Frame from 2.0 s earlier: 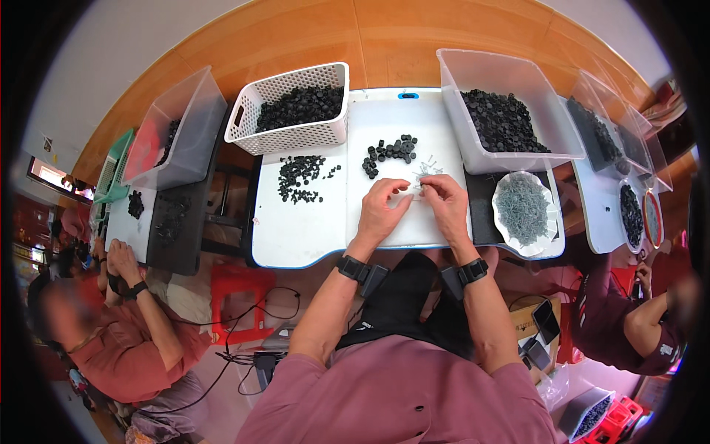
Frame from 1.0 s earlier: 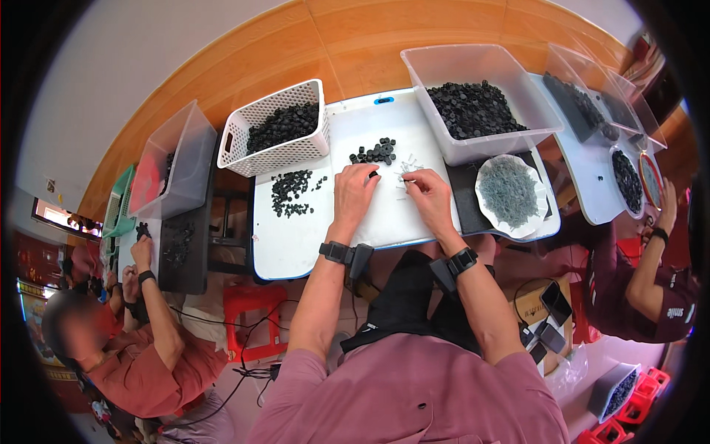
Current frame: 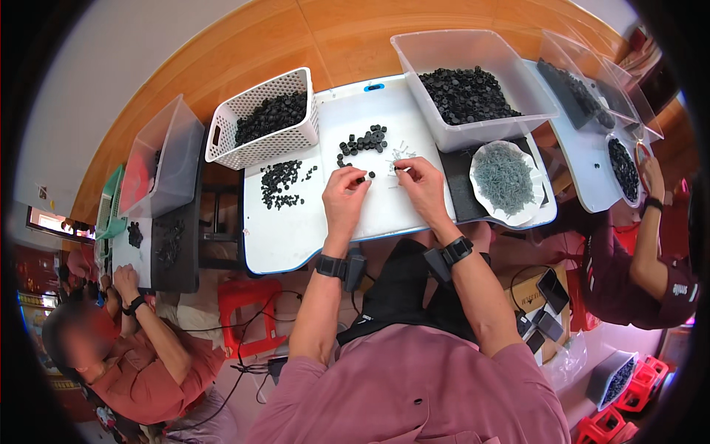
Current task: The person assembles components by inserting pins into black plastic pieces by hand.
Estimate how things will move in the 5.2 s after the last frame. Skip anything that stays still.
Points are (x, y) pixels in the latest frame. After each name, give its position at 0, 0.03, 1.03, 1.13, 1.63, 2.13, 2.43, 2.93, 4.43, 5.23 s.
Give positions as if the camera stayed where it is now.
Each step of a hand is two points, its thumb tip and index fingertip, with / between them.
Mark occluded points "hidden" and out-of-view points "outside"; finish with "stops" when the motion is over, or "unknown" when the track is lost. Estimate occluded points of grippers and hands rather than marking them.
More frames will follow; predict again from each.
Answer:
black plastic piece: (361, 180) (363, 181) (381, 183) stops
small metal pin: (401, 170) (401, 170) (389, 180) (389, 181) (388, 181) (386, 180) (386, 181) hidden hidden hidden
left hand: (367, 182)/(362, 170) (369, 184)/(365, 172) (383, 189)/(378, 178) stops
right hand: (399, 173)/(397, 166) (399, 173)/(397, 166) (391, 182)/(387, 174) (391, 183)/(386, 175) (390, 183)/(387, 176) (391, 180)/(388, 175) (391, 181)/(388, 175) (389, 181)/(387, 174) (384, 187)/(381, 182) (388, 181)/(388, 178)

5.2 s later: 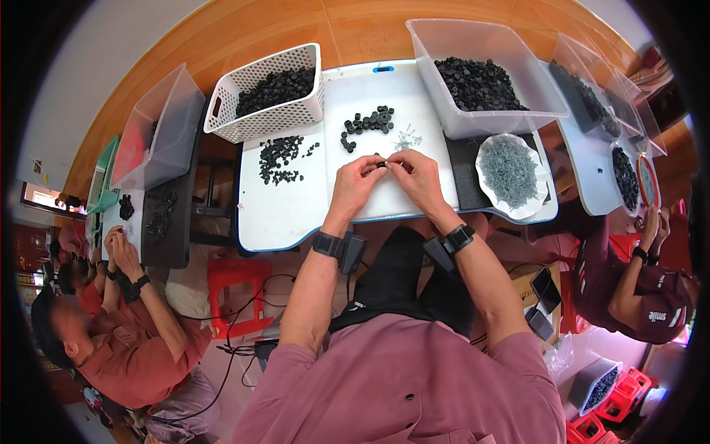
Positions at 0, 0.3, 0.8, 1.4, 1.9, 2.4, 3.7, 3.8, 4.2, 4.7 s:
black plastic piece: (382, 164) (377, 158) (362, 148) hidden hidden hidden hidden hidden hidden hidden
black plastic piece: hidden hidden (378, 157) (378, 157) (376, 153) (398, 165) stops
left hand: (385, 170)/(383, 162) (381, 164)/(379, 156) (364, 150)/(360, 143) (348, 129)/(347, 119) (375, 161)/(375, 149) (398, 169)/(393, 160) stops
right hand: (393, 163)/(394, 159) (403, 154)/(405, 151) (406, 166)/(407, 163) (413, 158)/(411, 152) (409, 158)/(408, 155) (407, 161)/(405, 156) (403, 166)/(403, 160) (402, 166)/(403, 158) (401, 164)/(404, 160) (405, 161)/(404, 156)

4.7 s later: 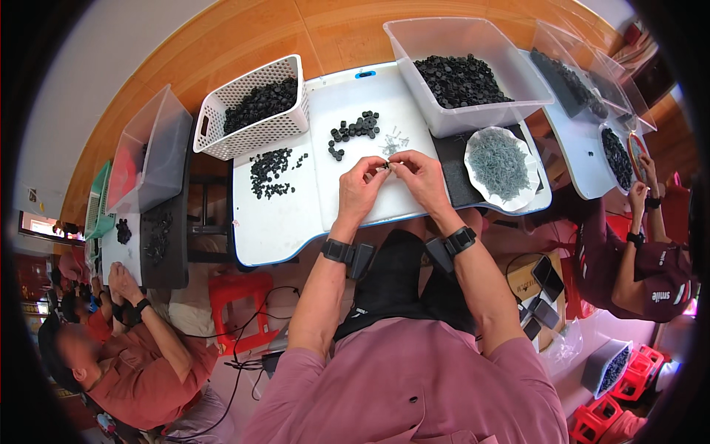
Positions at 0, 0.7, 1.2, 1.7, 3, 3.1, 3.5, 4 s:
black plastic piece: hidden hidden (346, 139) (380, 168) (384, 170) stops
left hand: (385, 171)/(382, 164) (346, 146)/(343, 135) (349, 144)/(343, 135) (384, 174)/(378, 162) (384, 176)/(381, 164) stops

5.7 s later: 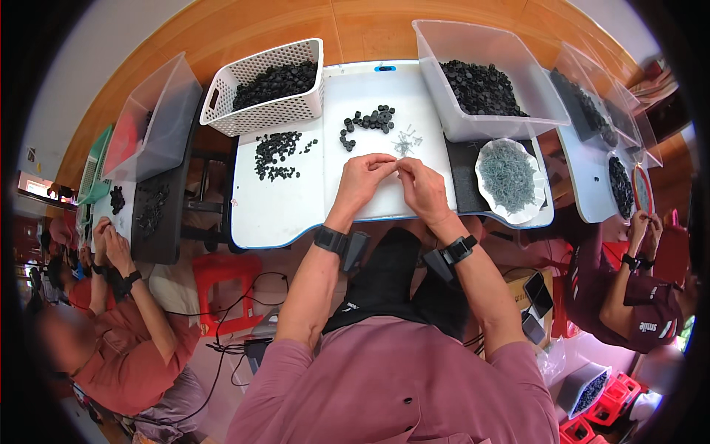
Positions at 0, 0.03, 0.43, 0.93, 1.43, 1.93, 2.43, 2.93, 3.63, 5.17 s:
black plastic piece: hidden hidden (398, 165) (390, 164) (390, 161) (372, 147) hidden hidden hidden hidden
black plastic piece: hidden hidden hidden hidden hidden hidden (351, 146) (342, 148) (389, 159) (398, 159)
left hand: (394, 166)/(395, 160) (394, 166)/(395, 160) (397, 169)/(396, 163) (395, 171)/(393, 163) (393, 166)/(391, 155) (378, 150)/(374, 142) (333, 114)/(331, 97) (350, 152)/(340, 143) (389, 163)/(383, 153) (398, 163)/(395, 153)
right hand: (403, 169)/(402, 161) (402, 170)/(402, 163) (403, 167)/(403, 163) (417, 158)/(418, 155) (400, 161)/(402, 157) (421, 151)/(420, 145) (418, 152)/(419, 146) (409, 152)/(411, 148) (399, 155)/(398, 150) (406, 156)/(404, 152)

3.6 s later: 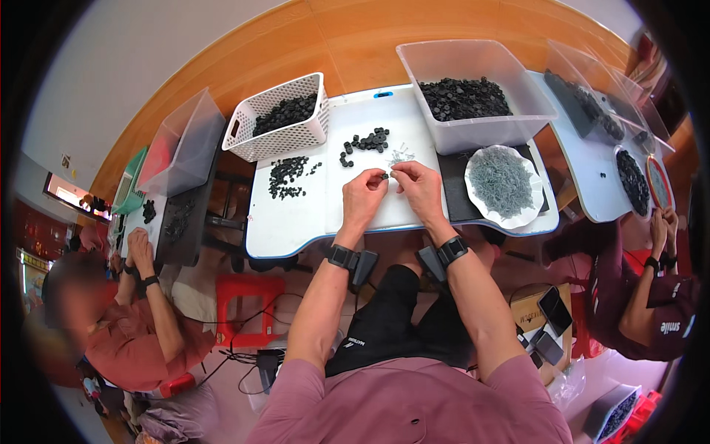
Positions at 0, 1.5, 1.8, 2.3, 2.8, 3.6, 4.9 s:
black plastic piece: hidden hidden hidden hidden (365, 142) (386, 175) (388, 178)
left hand: (386, 181)/(381, 172) (392, 179)/(390, 170) (393, 183)/(392, 172) (386, 178)/(383, 164) (370, 147)/(370, 137) (384, 182)/(382, 171) (388, 183)/(385, 174)

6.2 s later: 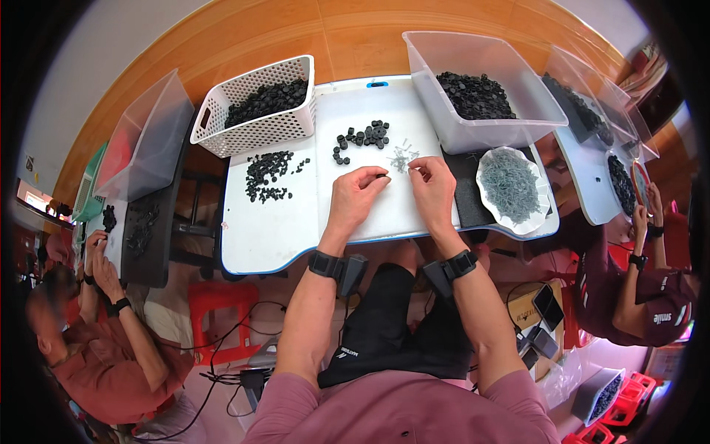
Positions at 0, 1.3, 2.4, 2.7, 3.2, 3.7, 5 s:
left hand: (386, 180)/(385, 173) (346, 135)/(349, 118) unknown

